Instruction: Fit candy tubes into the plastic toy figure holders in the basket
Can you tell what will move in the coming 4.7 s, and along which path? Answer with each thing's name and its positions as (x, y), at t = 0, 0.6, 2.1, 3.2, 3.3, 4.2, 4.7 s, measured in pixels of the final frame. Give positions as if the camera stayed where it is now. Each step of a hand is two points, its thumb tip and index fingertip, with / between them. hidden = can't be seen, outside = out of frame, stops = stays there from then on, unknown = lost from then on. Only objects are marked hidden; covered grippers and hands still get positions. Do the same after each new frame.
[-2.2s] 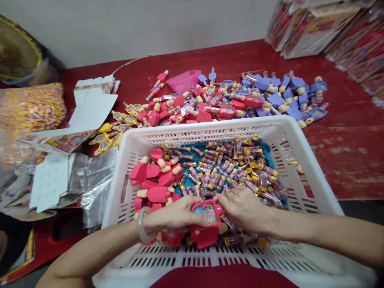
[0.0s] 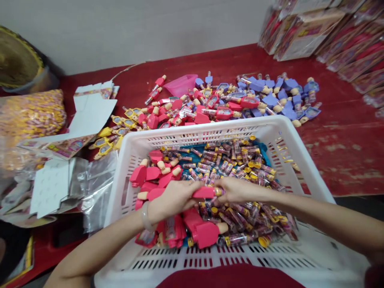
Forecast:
red popsicle-shaped toy holder: hidden (172, 176) (202, 188) (203, 188) (204, 192) hidden hidden
left hand: (199, 198)/(202, 186) (180, 174)/(179, 169) (204, 202)/(202, 186) (207, 195)/(203, 198) (205, 198)/(203, 195) (164, 152)/(164, 145) (177, 165)/(173, 162)
right hand: (218, 197)/(218, 190) (217, 182)/(214, 180) (223, 184)/(222, 182) (222, 186)/(220, 183) (222, 192)/(223, 189) (228, 187)/(230, 187) (221, 184)/(219, 178)

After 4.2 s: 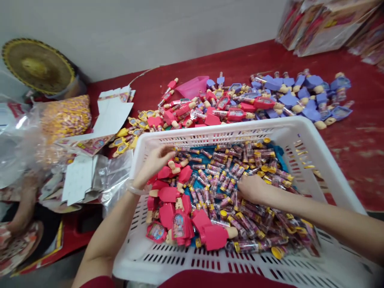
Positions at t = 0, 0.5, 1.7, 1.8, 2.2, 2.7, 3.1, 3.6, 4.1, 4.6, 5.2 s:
red popsicle-shaped toy holder: hidden (178, 164) (213, 181) (213, 182) (216, 193) (217, 196) (218, 207) (218, 209) (213, 197) (186, 129) hidden
yellow-capped candy tube: hidden (226, 177) (230, 179) (232, 181) (232, 189) (234, 192) (233, 194) (231, 196) (229, 198) (192, 109) hidden
left hand: (175, 153)/(174, 146) (187, 166)/(182, 163) (209, 192)/(201, 193) (209, 193)/(205, 188) (212, 200)/(209, 191) (214, 205)/(211, 195) (222, 209)/(218, 214) (222, 218)/(216, 213) (208, 206)/(215, 196) (191, 149)/(192, 139) (201, 181)/(201, 173)
right hand: (239, 191)/(240, 190) (231, 187)/(229, 181) (230, 185)/(228, 181) (229, 185)/(229, 181) (231, 190)/(231, 187) (234, 192)/(233, 190) (233, 196)/(233, 197) (234, 208)/(235, 207) (231, 202)/(231, 200) (234, 162)/(232, 154) (235, 205)/(228, 190)

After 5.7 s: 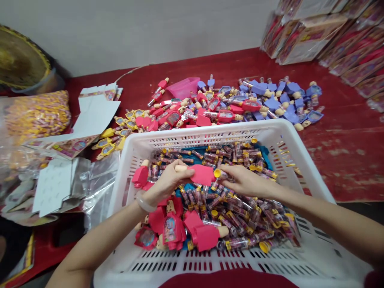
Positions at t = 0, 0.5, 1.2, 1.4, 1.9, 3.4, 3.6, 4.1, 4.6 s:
red popsicle-shaped toy holder: (201, 174) (208, 182) (206, 185) (205, 184) (209, 200) (171, 119) (174, 118) stops
red popsicle-shaped toy holder: hidden (173, 173) (173, 173) (173, 173) (173, 173) (173, 173) (175, 171) (208, 169) (203, 179)
yellow-capped candy tube: (221, 174) (224, 184) (224, 184) (224, 183) (224, 197) (179, 106) hidden hidden hidden
left hand: (195, 172)/(187, 171) (201, 182)/(196, 172) (205, 196)/(206, 185) (202, 195)/(205, 182) (213, 205)/(209, 204) (170, 142)/(172, 137) (185, 166)/(185, 156) (194, 166)/(187, 165) (202, 190)/(203, 179)
right hand: (223, 181)/(219, 180) (225, 183)/(226, 181) (226, 187)/(225, 184) (227, 187)/(226, 183) (230, 194)/(227, 195) (227, 176)/(229, 174) (238, 189)/(238, 189) (217, 183)/(217, 179) (220, 181)/(216, 174)

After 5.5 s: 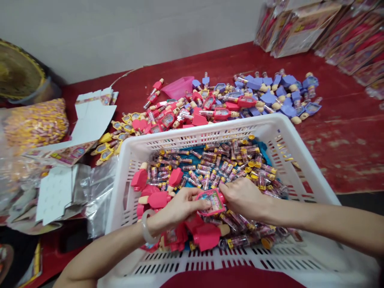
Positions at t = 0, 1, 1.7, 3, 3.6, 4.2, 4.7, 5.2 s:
red popsicle-shaped toy holder: (175, 178) (175, 178) (175, 178) (201, 189) (204, 201) (202, 192) (206, 198) (175, 118)
yellow-capped candy tube: hidden hidden (212, 174) (218, 183) (220, 195) (217, 186) (222, 198) hidden
left hand: (213, 204)/(210, 206) (199, 202)/(207, 192) (181, 170)/(179, 162) (205, 192)/(205, 189) (208, 198)/(206, 205) (206, 201)/(205, 201) (194, 196)/(209, 190) (184, 164)/(185, 154)
right hand: (227, 194)/(224, 195) (224, 204)/(229, 203) (220, 180)/(211, 176) (219, 183)/(218, 180) (224, 192)/(222, 193) (222, 182)/(219, 183) (221, 209)/(226, 206) (242, 181)/(242, 180)

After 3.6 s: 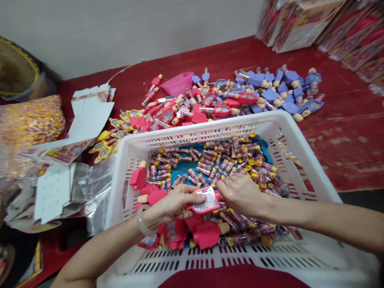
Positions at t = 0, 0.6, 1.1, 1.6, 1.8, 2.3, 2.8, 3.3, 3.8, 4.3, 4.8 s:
red popsicle-shaped toy holder: (204, 200) (202, 191) (206, 197) (174, 116) stops
red popsicle-shaped toy holder: (208, 234) (208, 234) (208, 234) (208, 234) (208, 235) (201, 227) (186, 165) (191, 174) (194, 182) (190, 174) (190, 175)
red popsicle-shaped toy holder: hidden (194, 220) (194, 220) (194, 220) (193, 223) (192, 229) (201, 159) stops
yellow-capped candy tube: (220, 194) (217, 185) (222, 197) hidden hidden hidden hidden hidden hidden hidden hidden
yellow-capped candy tube: hidden hidden hidden hidden hidden hidden (218, 172) (214, 178) (218, 188) (214, 179) (214, 182)
left hand: (208, 197)/(206, 205) (206, 200)/(205, 200) (193, 195)/(209, 189) (183, 163)/(185, 152) (204, 243)/(214, 211) (201, 246)/(198, 224) (191, 168)/(189, 168) (196, 173)/(200, 174) (202, 181)/(206, 182) (198, 176)/(201, 174) (198, 175)/(200, 174)
right hand: (225, 191)/(223, 192) (222, 181)/(219, 182) (221, 208)/(226, 205) (242, 179)/(242, 179) (248, 187)/(245, 185) (238, 184)/(238, 182) (223, 178)/(213, 169) (212, 184)/(211, 174) (212, 192)/(213, 188) (209, 184)/(210, 184) (210, 182)/(210, 185)

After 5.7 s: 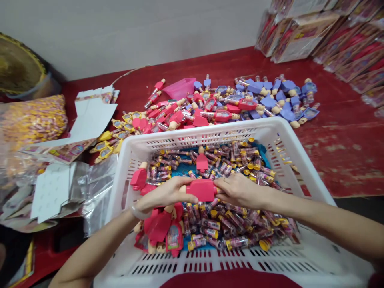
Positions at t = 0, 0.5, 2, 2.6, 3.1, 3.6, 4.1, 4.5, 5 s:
red popsicle-shaped toy holder: (202, 190) (194, 177) (196, 185) (197, 183) (195, 189) (198, 186) (199, 185) (200, 183) (202, 186)
yellow-capped candy tube: (219, 190) (216, 174) (215, 180) (218, 182) (215, 188) (218, 190) (216, 180) stops
left hand: (199, 200)/(200, 192) (190, 185)/(191, 181) (189, 194)/(195, 180) (187, 188)/(191, 183) (187, 194)/(186, 191) (183, 180)/(186, 178) (197, 198)/(198, 184) (193, 195)/(200, 179) (193, 196)/(193, 190)
right hand: (215, 193)/(215, 189) (217, 179)/(214, 172) (217, 180)/(211, 175) (215, 187)/(212, 184) (212, 193)/(211, 187) (215, 201)/(218, 199) (222, 175)/(219, 175) (225, 181)/(219, 181) (225, 181)/(221, 181)

